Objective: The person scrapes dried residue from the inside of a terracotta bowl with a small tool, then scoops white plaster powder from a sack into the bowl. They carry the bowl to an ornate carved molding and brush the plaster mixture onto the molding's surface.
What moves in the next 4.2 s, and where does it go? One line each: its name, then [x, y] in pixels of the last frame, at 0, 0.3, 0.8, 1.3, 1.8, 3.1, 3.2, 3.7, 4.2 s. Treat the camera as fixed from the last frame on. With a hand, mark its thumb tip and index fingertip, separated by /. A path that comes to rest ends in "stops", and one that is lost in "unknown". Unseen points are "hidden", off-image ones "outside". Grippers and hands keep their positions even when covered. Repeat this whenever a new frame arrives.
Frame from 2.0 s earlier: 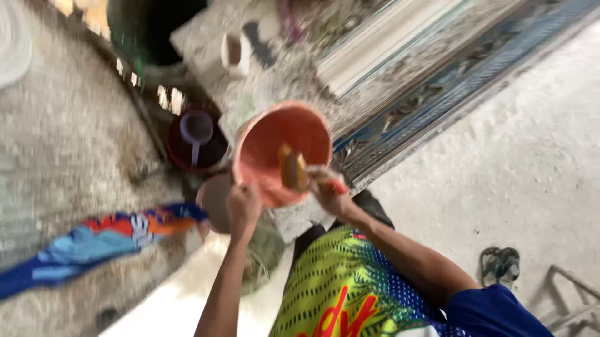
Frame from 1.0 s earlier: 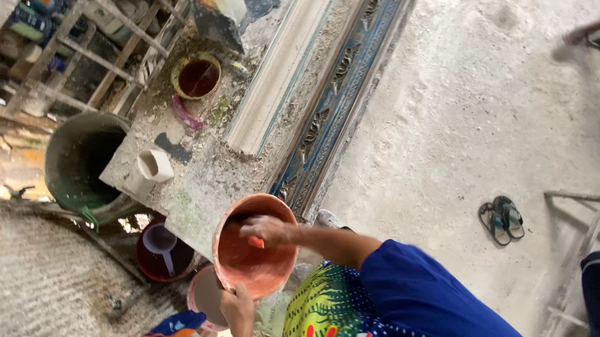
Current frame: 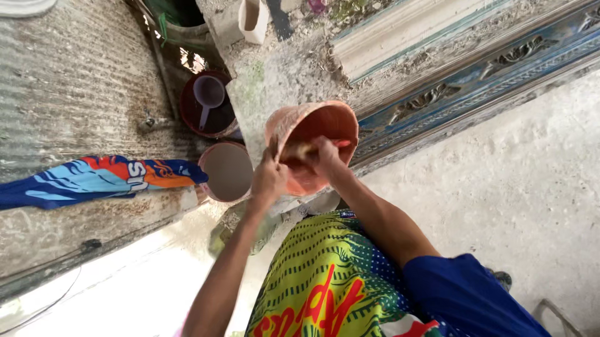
terracotta-colored bowl: [311, 147] [297, 148] [300, 161] [298, 158] [273, 154] [283, 167] [287, 168] [290, 165] [284, 173]
paintbrush with red-tipped handle: [311, 148] [283, 158] [322, 164] [337, 155] [298, 186] [306, 188] [320, 171] [309, 169] [307, 166]
left hand: [276, 162]/[266, 133] [279, 177]/[270, 149] [290, 199]/[268, 183] [282, 200]/[258, 182] [274, 191]/[254, 184] [279, 204]/[268, 196] [278, 201]/[265, 194] [283, 193]/[268, 188] [283, 204]/[256, 199]
right hand: [299, 150]/[297, 135] [281, 157]/[271, 143] [312, 171]/[307, 156] [329, 165]/[326, 166] [302, 181]/[299, 178] [306, 173]/[303, 168] [311, 173]/[309, 172] [296, 165]/[299, 166] [297, 171]/[295, 168]

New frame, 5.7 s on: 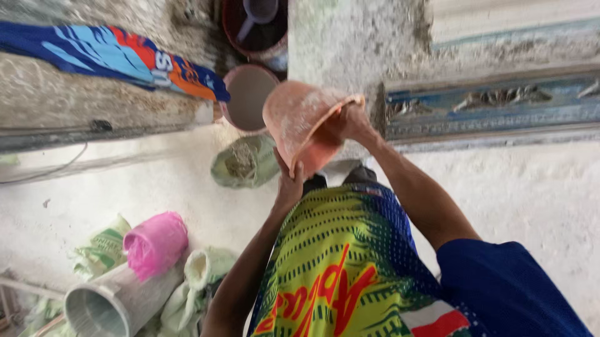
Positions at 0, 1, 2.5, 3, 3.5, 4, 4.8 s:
terracotta-colored bowl: [309, 126] [309, 123] [309, 116] [307, 120] [309, 111] [305, 50] [281, 69]
paintbrush with red-tipped handle: [337, 118] [319, 138] [315, 139] [341, 117] [359, 115] [401, 133] outside
left hand: [302, 158]/[274, 146] [296, 148]/[267, 132] [298, 140]/[265, 121] [298, 155]/[270, 139] [286, 130]/[260, 116] [283, 91]/[292, 93] [287, 105]/[289, 105]
right hand: [324, 123]/[326, 120] [319, 139]/[321, 134] [319, 139]/[314, 133] [331, 119]/[328, 112] [347, 120]/[345, 121] [409, 137]/[416, 127] outside

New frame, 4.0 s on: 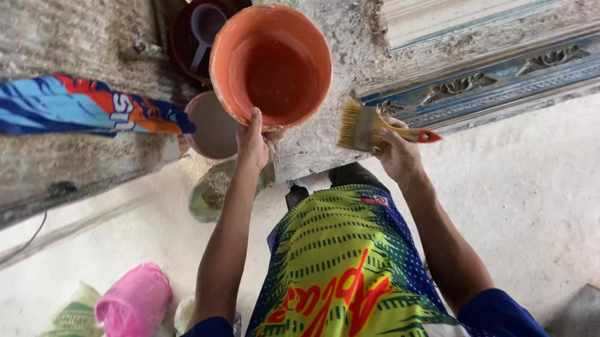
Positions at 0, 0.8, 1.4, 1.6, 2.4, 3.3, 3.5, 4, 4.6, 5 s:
terracotta-colored bowl: [271, 67] [248, 90] [215, 109] [195, 147] [225, 207] [223, 160] [223, 148] [211, 116] [211, 139] [216, 154]
paintbrush with red-tipped handle: [377, 130] outside outside hidden hidden hidden hidden hidden hidden hidden
purple plastic water dipper: [208, 24] [208, 24] [208, 24] [208, 24] [208, 24] [202, 38] [199, 36] [196, 49] [210, 100] [211, 145]
left hand: [257, 110]/[264, 111] [263, 123]/[263, 123] [235, 154]/[234, 146] [221, 178]/[223, 171] [222, 229]/[223, 228] [216, 178]/[220, 180] [215, 166]/[213, 168] [209, 135]/[207, 140] [212, 160]/[208, 157] [219, 178]/[215, 174]
right hand: [384, 132]/[387, 122] outside outside [368, 28]/[367, 26] [200, 41]/[200, 55] [210, 46]/[223, 56] [210, 43]/[223, 57] [209, 63]/[225, 66] [231, 123]/[233, 109] [236, 151]/[233, 145]

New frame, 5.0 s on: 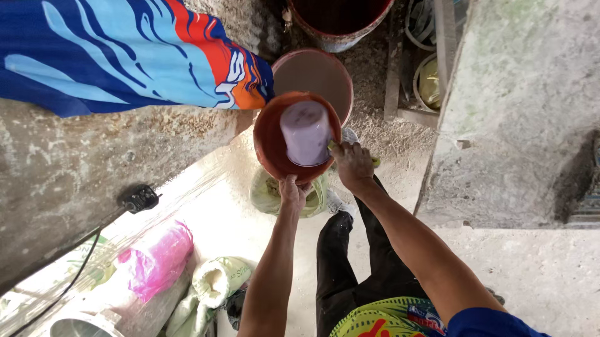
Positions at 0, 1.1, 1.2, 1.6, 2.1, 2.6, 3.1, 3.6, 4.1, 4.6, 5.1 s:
terracotta-colored bowl: [296, 137] [297, 140] [298, 138] [298, 134] [297, 138] [295, 146] [294, 190] [265, 278] [205, 282] [179, 245] [186, 236]
purple plastic water dipper: [307, 133] [344, 7] [339, 27] [332, 72] [336, 26] [336, 11] [336, 11] [336, 11] hidden hidden hidden
left hand: [295, 169]/[288, 160] [297, 167]/[293, 161] [297, 165]/[292, 159] [298, 161]/[293, 154] [295, 166]/[291, 161] [289, 171]/[285, 168] [280, 213]/[279, 215] [264, 296]/[264, 290] [219, 294]/[224, 294] [185, 255]/[190, 253] [208, 275]/[204, 291]
right hand: [335, 148]/[333, 140] [359, 36]/[360, 43] [356, 60]/[359, 59] [351, 118]/[363, 100] [347, 51]/[351, 68] [289, 91]/[308, 87] [296, 152]/[305, 147] [266, 232]/[273, 224] [199, 247]/[205, 236] [182, 222]/[186, 215] [203, 249]/[213, 235]

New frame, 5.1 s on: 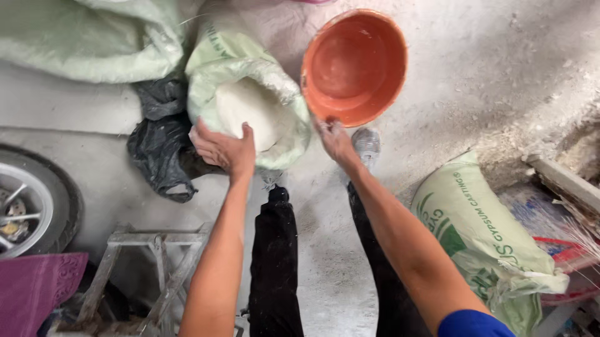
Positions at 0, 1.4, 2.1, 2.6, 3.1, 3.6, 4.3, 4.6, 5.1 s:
terracotta-colored bowl: [353, 68] [348, 55] stops
open light green plaster sack: [247, 105] [242, 83] [233, 39] [237, 55] [240, 58] [241, 54] [241, 56] [241, 62] [243, 62]
left hand: [249, 112]/[199, 102] [203, 88]/[164, 77] [236, 124]/[244, 95] [251, 124]/[251, 94] [277, 106]/[259, 108] [255, 132]/[263, 103] [256, 124]/[271, 87] [255, 128]/[263, 89] [257, 127]/[267, 91]
right hand: [316, 103]/[329, 104] [244, 89]/[230, 71] [233, 109]/[219, 99] [258, 56]/[241, 74] [350, 6]/[336, 9] [250, 67]/[241, 56] [260, 103]/[251, 107] [265, 75]/[251, 76] [347, 2]/[335, 8]

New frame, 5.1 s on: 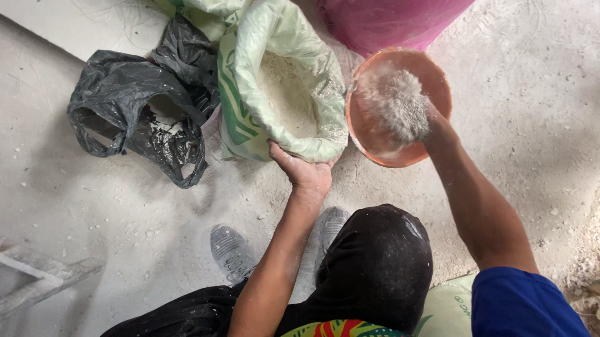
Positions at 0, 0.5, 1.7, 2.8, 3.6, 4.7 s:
left hand: [269, 142]/[290, 122] [259, 150]/[289, 131] [269, 138]/[299, 117] [274, 149]/[304, 131] [290, 144]/[304, 135] [317, 146]/[307, 140]
right hand: [396, 80]/[381, 85] [275, 90]/[284, 93] [395, 74]/[378, 78] [259, 111]/[254, 100] [357, 83]/[334, 90] [247, 97]/[246, 79]

